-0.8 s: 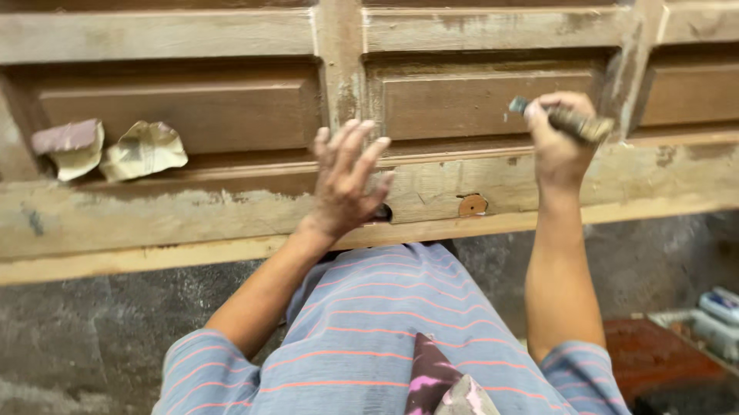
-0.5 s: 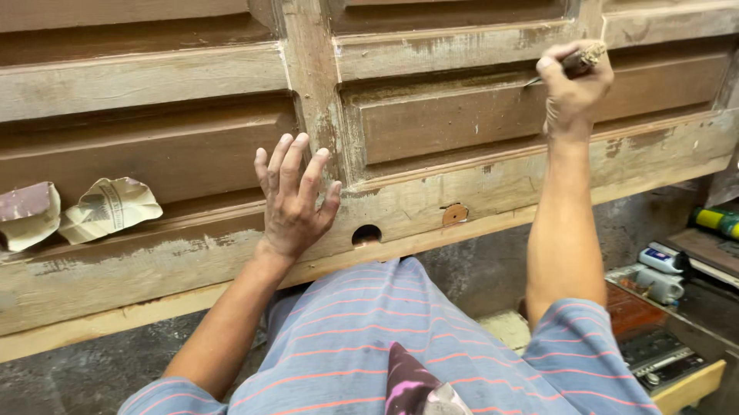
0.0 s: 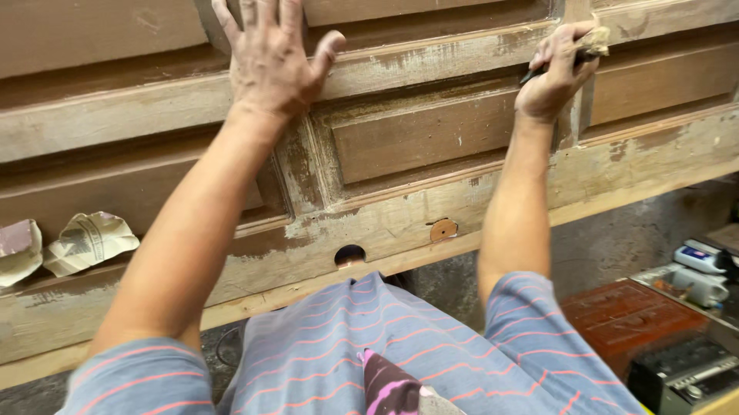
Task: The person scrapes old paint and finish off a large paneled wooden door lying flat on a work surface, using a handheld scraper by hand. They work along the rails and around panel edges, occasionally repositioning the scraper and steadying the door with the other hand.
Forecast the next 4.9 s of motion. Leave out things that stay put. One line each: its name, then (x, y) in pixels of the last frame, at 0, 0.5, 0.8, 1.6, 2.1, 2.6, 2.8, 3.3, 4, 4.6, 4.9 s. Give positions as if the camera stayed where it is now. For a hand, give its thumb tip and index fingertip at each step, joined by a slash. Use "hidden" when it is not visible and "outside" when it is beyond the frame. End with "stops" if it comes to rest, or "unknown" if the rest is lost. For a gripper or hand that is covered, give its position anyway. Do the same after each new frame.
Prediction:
wooden-handled metal scraper: (568, 56) (475, 79) (524, 69) (503, 62) (440, 150) (364, 90) (356, 84) (384, 82) (436, 44) (434, 58) (399, 72)
left hand: (332, 38)/outside (332, 34)/outside (337, 36)/outside (324, 34)/outside (435, 151)/(431, 105) (391, 71)/(369, 81) (378, 73)/(367, 66) (402, 76)/(400, 55) (438, 54)/(437, 52) (445, 51)/(443, 62) (424, 62)/(421, 58)
right hand: (551, 23)/(545, 38) (458, 62)/(468, 72) (496, 45)/(497, 62) (474, 39)/(474, 58) (417, 154)/(427, 125) (526, 49)/(533, 8) (518, 21)/outside (524, 32)/(541, 1) (519, 18)/outside (529, 26)/outside (530, 28)/outside

